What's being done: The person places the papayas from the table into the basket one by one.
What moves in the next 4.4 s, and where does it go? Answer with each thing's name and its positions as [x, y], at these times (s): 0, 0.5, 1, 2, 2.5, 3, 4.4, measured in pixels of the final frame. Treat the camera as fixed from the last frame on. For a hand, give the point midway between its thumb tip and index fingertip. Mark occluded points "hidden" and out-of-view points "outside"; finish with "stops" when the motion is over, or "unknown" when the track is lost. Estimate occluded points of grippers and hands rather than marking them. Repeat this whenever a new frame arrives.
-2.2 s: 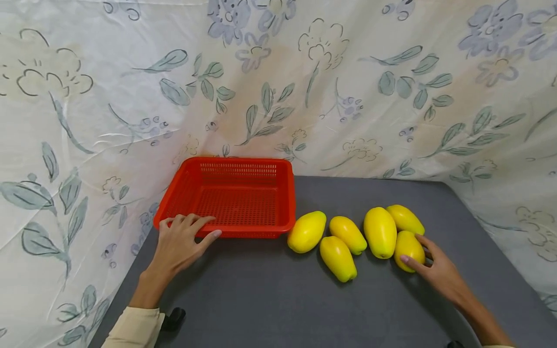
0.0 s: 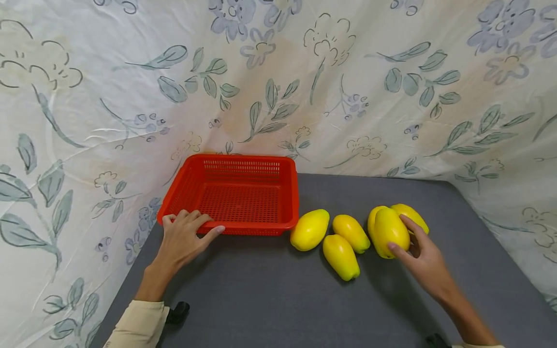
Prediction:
yellow papaya: [392, 231] [370, 224] [346, 218] [306, 210] [211, 187] stops
right hand: [397, 228] [376, 223] [354, 216] [313, 207] [308, 200] [311, 206] [334, 221]

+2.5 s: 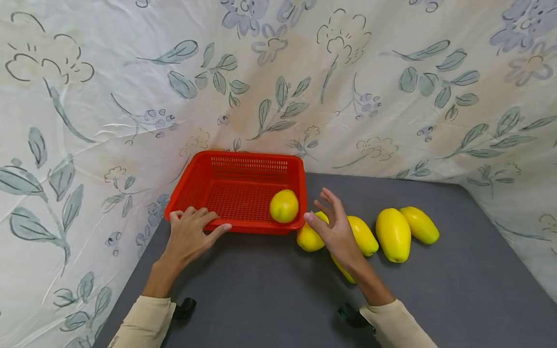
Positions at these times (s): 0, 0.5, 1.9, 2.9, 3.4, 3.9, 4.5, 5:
right hand: [317, 202] [321, 208] [344, 223] [355, 236] [356, 240] [351, 248] stops

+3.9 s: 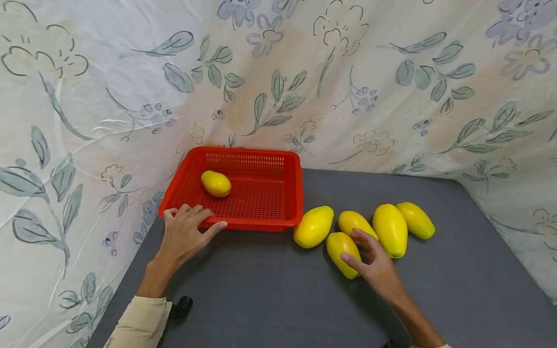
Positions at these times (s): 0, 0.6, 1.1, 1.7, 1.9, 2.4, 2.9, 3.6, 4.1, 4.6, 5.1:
yellow papaya: [344, 255] [344, 256] [348, 251] [345, 253] [345, 252] [343, 248] [339, 245] [329, 230] [319, 225] [309, 218] [304, 210]
right hand: [350, 241] [346, 244] [348, 241] [348, 242] [348, 242] [347, 240] [344, 236] [334, 224] [325, 218] [316, 211] [312, 204]

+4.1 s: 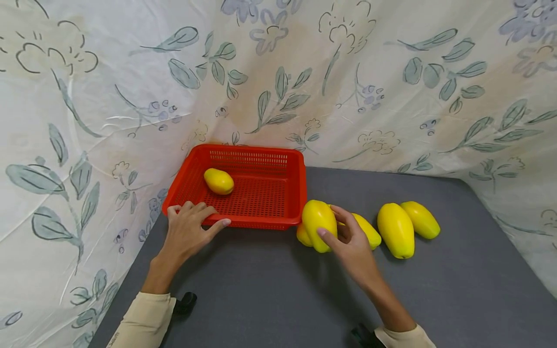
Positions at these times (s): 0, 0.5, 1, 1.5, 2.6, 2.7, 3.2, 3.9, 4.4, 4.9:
yellow papaya: [319, 225] [310, 218] [305, 210] [234, 182] stops
right hand: [327, 218] [319, 211] [314, 204] [316, 199] [325, 206] [327, 207] [333, 207] [343, 209] [351, 209] [358, 211]

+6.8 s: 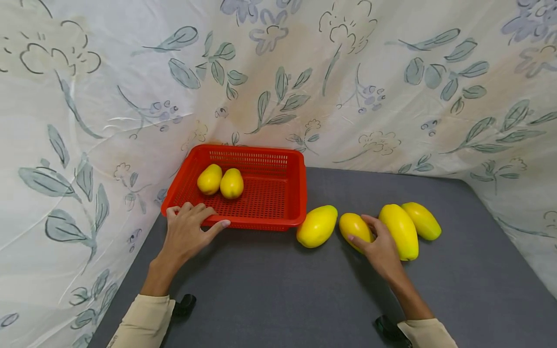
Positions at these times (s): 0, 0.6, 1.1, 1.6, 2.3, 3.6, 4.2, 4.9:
yellow papaya: [356, 232] [356, 232] [354, 236] [355, 232] [355, 225] [336, 213] [321, 211] [305, 206]
right hand: [358, 225] [359, 226] [358, 228] [361, 224] [362, 218] [346, 208] [334, 204] [317, 199]

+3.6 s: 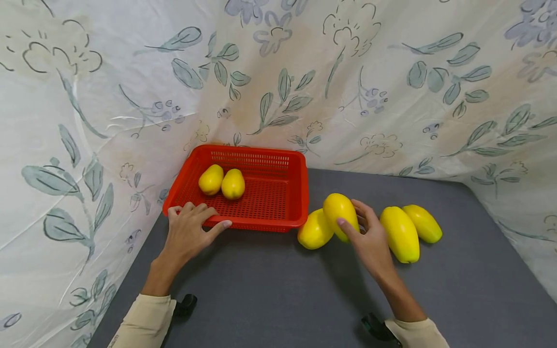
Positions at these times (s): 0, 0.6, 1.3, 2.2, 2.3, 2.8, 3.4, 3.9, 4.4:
yellow papaya: [341, 217] [327, 214] [310, 209] [273, 183] stops
right hand: [348, 210] [336, 205] [319, 201] [316, 200] [317, 201] [321, 203] [324, 206] [325, 212] [327, 215]

